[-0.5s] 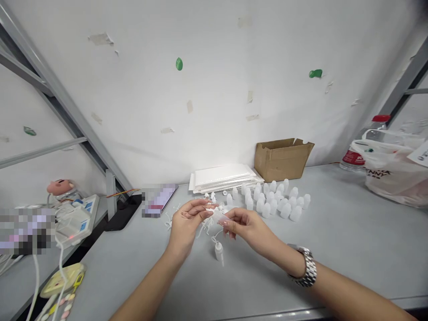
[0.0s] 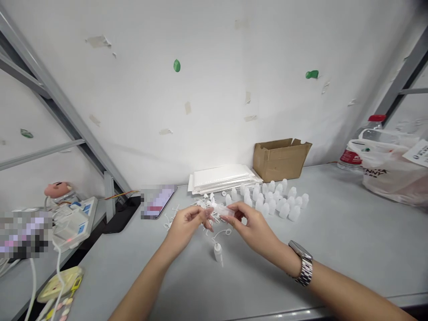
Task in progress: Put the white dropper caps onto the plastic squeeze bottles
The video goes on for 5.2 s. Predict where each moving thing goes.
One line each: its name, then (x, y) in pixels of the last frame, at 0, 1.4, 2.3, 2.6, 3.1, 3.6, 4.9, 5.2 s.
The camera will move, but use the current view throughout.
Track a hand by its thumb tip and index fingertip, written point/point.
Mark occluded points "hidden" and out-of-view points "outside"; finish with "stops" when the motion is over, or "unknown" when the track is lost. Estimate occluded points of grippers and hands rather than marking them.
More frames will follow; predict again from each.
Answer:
left hand: (211, 208)/(213, 221) (206, 205)/(205, 192) (201, 203)/(205, 201) (201, 203)/(204, 201) (201, 204)/(203, 201) (201, 204)/(203, 202) (205, 207)/(210, 204) (204, 203)/(206, 194)
right hand: (225, 214)/(226, 215) (224, 209)/(227, 219) (223, 220)/(223, 220) (224, 219)/(223, 220) (223, 220)/(223, 221) (224, 220)/(223, 221) (222, 219)/(222, 223) (226, 220)/(230, 216)

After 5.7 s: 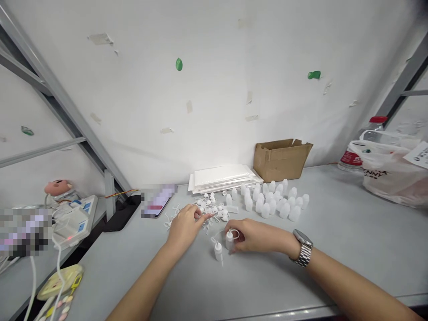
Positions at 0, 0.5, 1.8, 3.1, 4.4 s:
translucent squeeze bottle: hidden (248, 202) (228, 211) (225, 217) (224, 215)
left hand: (210, 213)/(201, 219) (206, 213)/(205, 214) (218, 217)/(219, 200) (216, 210)/(220, 206) (220, 214)/(225, 210)
right hand: (234, 253)/(227, 238) (248, 202)/(252, 202) (226, 218)/(226, 218) (223, 223)/(222, 223) (225, 215)/(227, 227)

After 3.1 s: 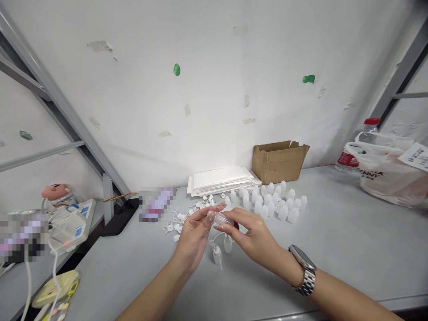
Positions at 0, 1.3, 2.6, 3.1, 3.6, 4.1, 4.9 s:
translucent squeeze bottle: (223, 219) (222, 218) (228, 202) (227, 201) (223, 208) (221, 210) (221, 211)
white tethered dropper cap: hidden hidden hidden (186, 220) (188, 205) (205, 208) (211, 210)
left hand: (214, 213)/(218, 209) (218, 217)/(223, 213) (189, 222)/(184, 223) (186, 214)/(185, 220) (192, 200)/(187, 209) (201, 200)/(201, 209) (210, 210)/(211, 204)
right hand: (221, 225)/(220, 226) (223, 218)/(225, 229) (235, 200)/(233, 214) (235, 202)/(233, 214) (228, 206)/(229, 214) (224, 213)/(223, 218) (224, 214)/(220, 208)

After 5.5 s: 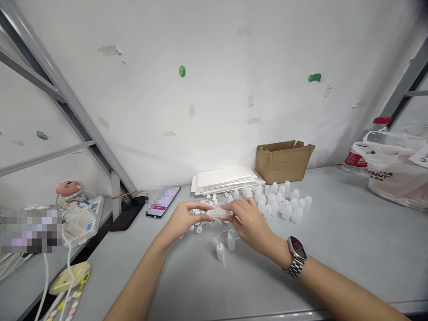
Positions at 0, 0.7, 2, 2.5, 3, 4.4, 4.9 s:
left hand: (213, 217)/(214, 211) (211, 212)/(217, 210) (210, 213)/(216, 211) (212, 214)/(217, 211) (217, 213)/(216, 208) (214, 214)/(220, 218) (209, 214)/(218, 214)
right hand: (230, 212)/(222, 210) (233, 211)/(222, 209) (230, 202)/(233, 224) (230, 203)/(234, 216) (230, 211)/(226, 206) (232, 203)/(232, 218) (229, 210)/(227, 212)

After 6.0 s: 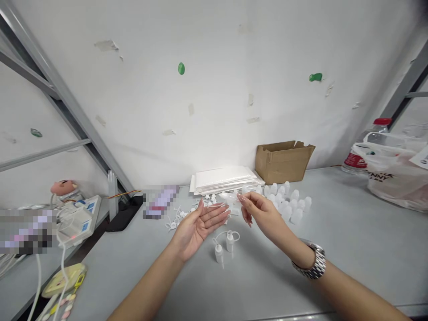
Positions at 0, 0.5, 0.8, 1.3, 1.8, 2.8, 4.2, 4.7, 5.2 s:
translucent squeeze bottle: (233, 199) (226, 209) (226, 207) (226, 211) stops
white tethered dropper cap: (223, 196) (217, 207) (216, 206) (215, 209) (215, 209) (214, 208) (216, 214) stops
left hand: (203, 200)/(220, 206) (204, 202)/(212, 202) (204, 202)/(213, 202) (202, 201)/(207, 201) (204, 202)/(209, 203) (207, 204)/(211, 206) (210, 212)/(212, 216) (202, 205)/(205, 207) (205, 207)/(207, 218)
right hand: (239, 196)/(242, 208) (231, 211)/(233, 213) (232, 209)/(233, 212) (231, 213)/(232, 216) (231, 212)/(232, 215) (232, 214)/(232, 217) (232, 216)/(233, 219) (231, 210)/(233, 215) (231, 215)/(232, 216)

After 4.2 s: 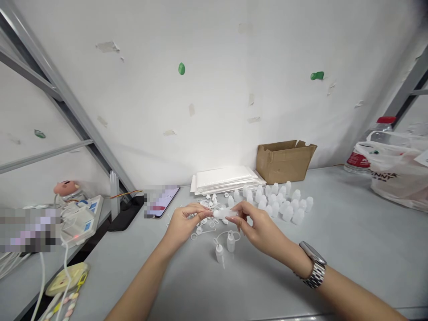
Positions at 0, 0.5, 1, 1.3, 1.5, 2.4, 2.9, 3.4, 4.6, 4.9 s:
translucent squeeze bottle with tethered cap: (231, 243) (231, 243) (231, 243) (231, 243) (231, 243) (231, 243) (231, 243) (231, 243) (233, 245) (249, 293)
translucent squeeze bottle: (227, 214) (224, 210) (225, 213) (224, 214) (226, 212) (247, 204) (242, 224) (251, 223) (222, 241) (222, 241)
white tethered dropper cap: (216, 214) (214, 209) (214, 212) (214, 213) (215, 212) hidden hidden hidden (209, 239) (209, 239)
left hand: (210, 211)/(212, 216) (203, 205)/(206, 207) (206, 207)/(208, 218) (208, 206)/(209, 217) (202, 203)/(209, 217) (208, 210)/(208, 211) (208, 211)/(208, 206) (213, 218)/(217, 209) (204, 207)/(205, 208) (202, 204)/(203, 199)
right hand: (233, 216)/(234, 219) (232, 210)/(234, 215) (232, 215)/(233, 216) (231, 215)/(234, 219) (232, 213)/(234, 216) (246, 209)/(251, 208) (248, 209)/(242, 203) (260, 225)/(260, 229) (237, 224)/(230, 220) (230, 228)/(225, 224)

